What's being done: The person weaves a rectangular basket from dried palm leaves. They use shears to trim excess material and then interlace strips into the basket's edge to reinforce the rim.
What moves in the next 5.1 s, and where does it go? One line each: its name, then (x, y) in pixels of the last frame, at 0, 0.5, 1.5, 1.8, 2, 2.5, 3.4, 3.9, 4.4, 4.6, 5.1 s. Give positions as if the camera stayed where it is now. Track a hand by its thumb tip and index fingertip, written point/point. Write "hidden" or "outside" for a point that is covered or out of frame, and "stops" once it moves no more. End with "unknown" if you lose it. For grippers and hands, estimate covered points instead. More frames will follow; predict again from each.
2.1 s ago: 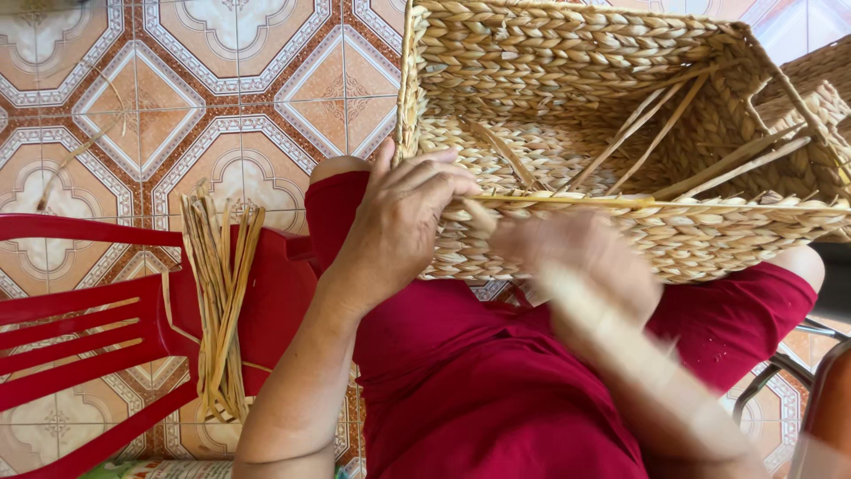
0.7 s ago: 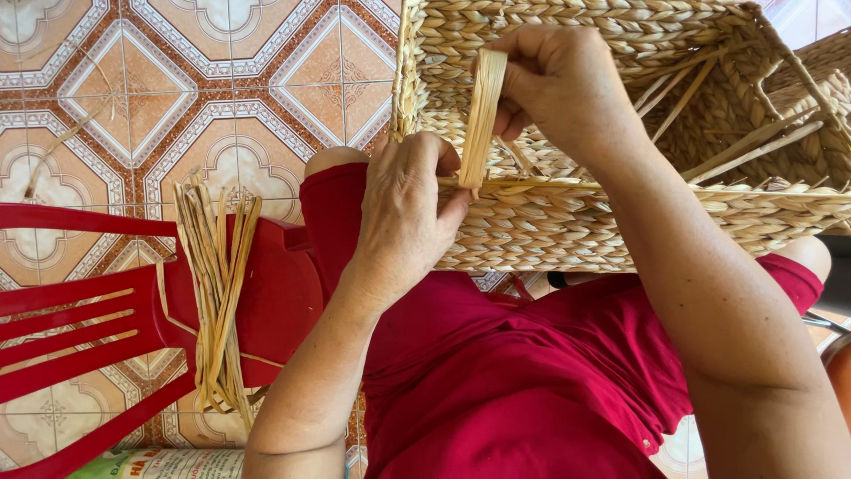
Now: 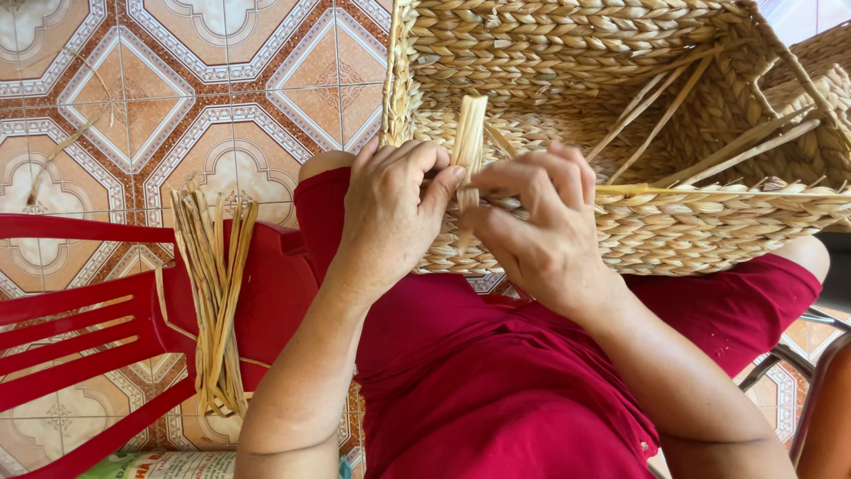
wide flat dried leaf strip: (469, 146) (477, 304) (473, 78) (517, 85) (525, 92) (510, 116) (477, 148) (545, 276) (604, 249) (557, 301) (502, 130)
left hand: (463, 170)/(443, 176) (465, 169)/(445, 173) (473, 167)/(464, 176) (478, 184)/(469, 160) (495, 195)/(482, 161) (494, 203)/(472, 168) (464, 167)/(446, 175) (476, 163)/(459, 174) (476, 188)/(468, 174) (480, 188)/(472, 176) (468, 187)/(481, 187)
right hand: (471, 231)/(473, 224) (482, 253)/(455, 241) (476, 1)/(489, 7) (551, 27)/(548, 17) (539, 40)/(528, 39) (514, 83)/(504, 84) (515, 198)/(508, 173) (605, 257)/(582, 248) (565, 230)/(551, 226) (529, 283)/(520, 261) (516, 102)/(499, 95)

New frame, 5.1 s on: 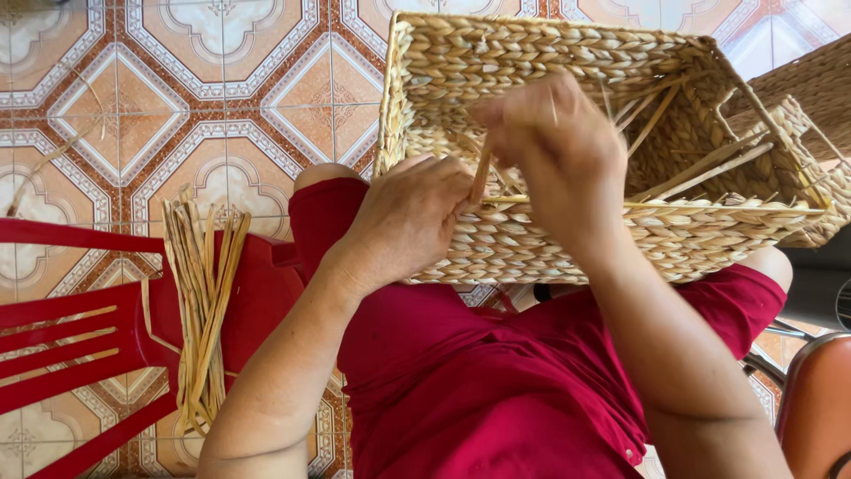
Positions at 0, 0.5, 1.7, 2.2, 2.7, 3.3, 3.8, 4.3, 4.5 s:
wide flat dried leaf strip: (489, 146) (505, 121) (477, 168) (485, 279) (543, 295) (486, 100) (508, 153) (491, 170) (494, 171)
left hand: (457, 200)/(469, 201) (483, 209)/(459, 187) (471, 187)/(452, 186) (470, 191)/(451, 194) (466, 205)/(480, 199) (484, 182)/(473, 192) (493, 218)/(471, 202) (482, 215)/(465, 179) (470, 196)/(458, 196)
right hand: (502, 120)/(486, 112) (530, 81)/(528, 53) (492, 228)/(490, 207) (513, 267)/(490, 249) (539, 294)/(523, 282) (495, 63)/(468, 57) (525, 125)/(518, 120) (504, 160)/(498, 148) (517, 184)/(514, 169)

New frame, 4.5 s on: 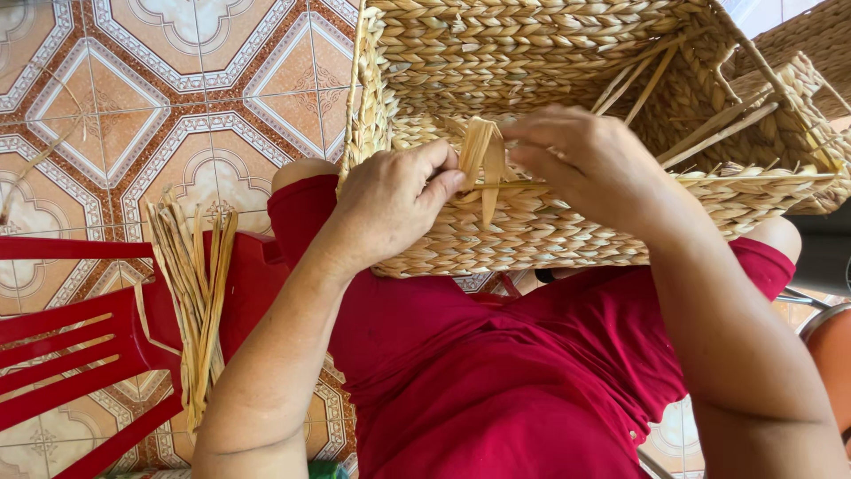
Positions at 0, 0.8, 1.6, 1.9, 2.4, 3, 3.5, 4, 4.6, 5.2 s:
wide flat dried leaf strip: (484, 153) (515, 238) (565, 210) (496, 89) (498, 140) (491, 169) (508, 212) (502, 199) (508, 147) (504, 166)
left hand: (460, 180)/(448, 181) (468, 164)/(455, 178) (479, 183)/(479, 184) (491, 184)/(479, 178) (486, 202)/(471, 161) (491, 185)/(470, 180) (491, 174)/(473, 163) (499, 190)/(484, 179) (509, 195)/(492, 174) (503, 203)/(488, 178)
right hand: (508, 166)/(505, 150) (540, 220)/(505, 214) (514, 185)/(505, 170) (518, 51)/(490, 32) (504, 115)/(496, 108) (506, 154)/(486, 125) (552, 255)/(558, 252) (543, 185)/(555, 177) (528, 141)/(521, 115) (523, 158)/(521, 132)

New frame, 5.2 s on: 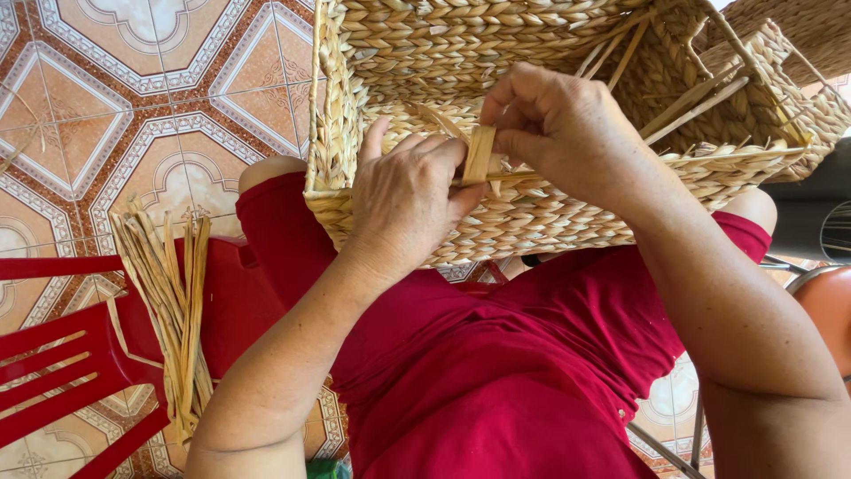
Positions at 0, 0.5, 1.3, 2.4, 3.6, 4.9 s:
wide flat dried leaf strip: (480, 153) (485, 159) (510, 194) (482, 149) (484, 166) (486, 163)
left hand: (482, 191)/(465, 167) (465, 159)/(457, 168) (474, 184)/(466, 174) (481, 191)/(466, 165) (479, 165)/(461, 174) (495, 190)/(478, 173)
right hand: (499, 143)/(495, 117) (520, 153)/(518, 126) (563, 218)/(571, 215) (494, 133)/(484, 115) (481, 210)/(490, 183) (493, 148)/(488, 128)

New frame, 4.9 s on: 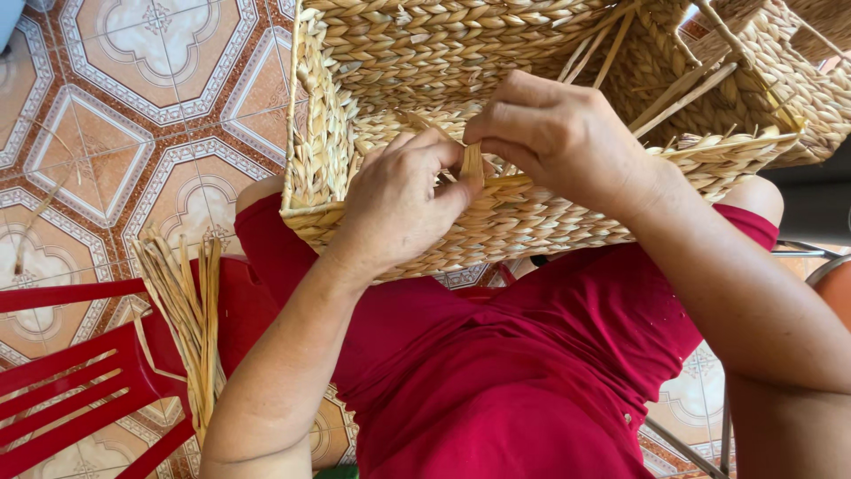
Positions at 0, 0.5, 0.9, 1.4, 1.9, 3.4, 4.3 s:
wide flat dried leaf strip: (472, 162) (475, 172) (492, 181) (490, 177) (496, 191) (504, 136) (474, 182)
left hand: (483, 189)/(467, 173) (485, 197)/(464, 171) (472, 177)/(460, 179) (482, 169)/(472, 178) (478, 188)/(483, 175) (414, 210)/(402, 166) (477, 195)/(462, 189)
right hand: (477, 147)/(469, 127) (492, 157)/(490, 142) (497, 162)/(492, 156) (501, 206)/(507, 185) (505, 212)/(524, 199) (501, 148)/(518, 144) (483, 171)/(494, 165)

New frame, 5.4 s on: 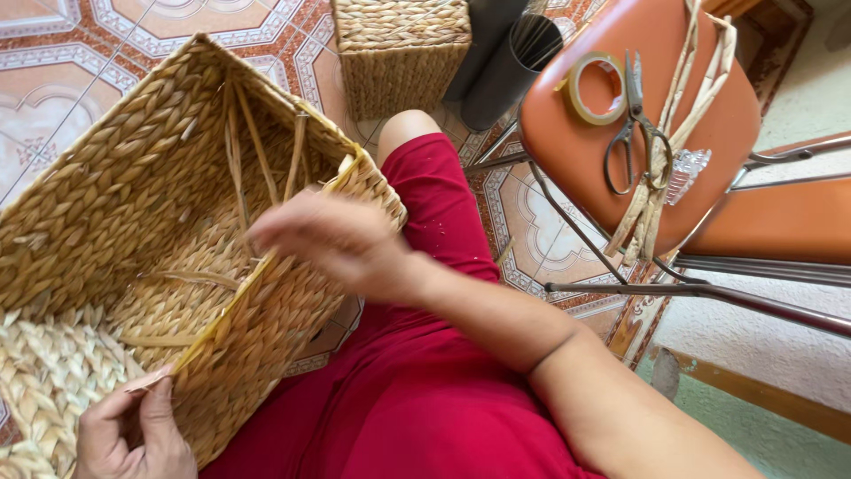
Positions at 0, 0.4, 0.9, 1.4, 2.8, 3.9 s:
rectangular woven basket: (186, 273) (200, 268) (200, 251) (206, 241) (183, 252) (185, 237)
wide flat dried leaf strip: (149, 379) (200, 342) (305, 360) (329, 354) (235, 326) (237, 307)
long narrow dried leaf strip: (197, 278) (197, 278) (197, 278) (197, 278) (400, 181) (351, 220)
left hand: (159, 385)/(149, 391) (211, 344)/(197, 351) (308, 359)/(299, 360) (327, 359)/(319, 355) (347, 341)/(332, 337) (213, 335)/(197, 331)
right hand: (286, 250)/(266, 235) (619, 86)/(617, 71) (275, 134)/(258, 129) (285, 275)/(263, 278) (414, 192)/(421, 177) (325, 237)/(321, 230)

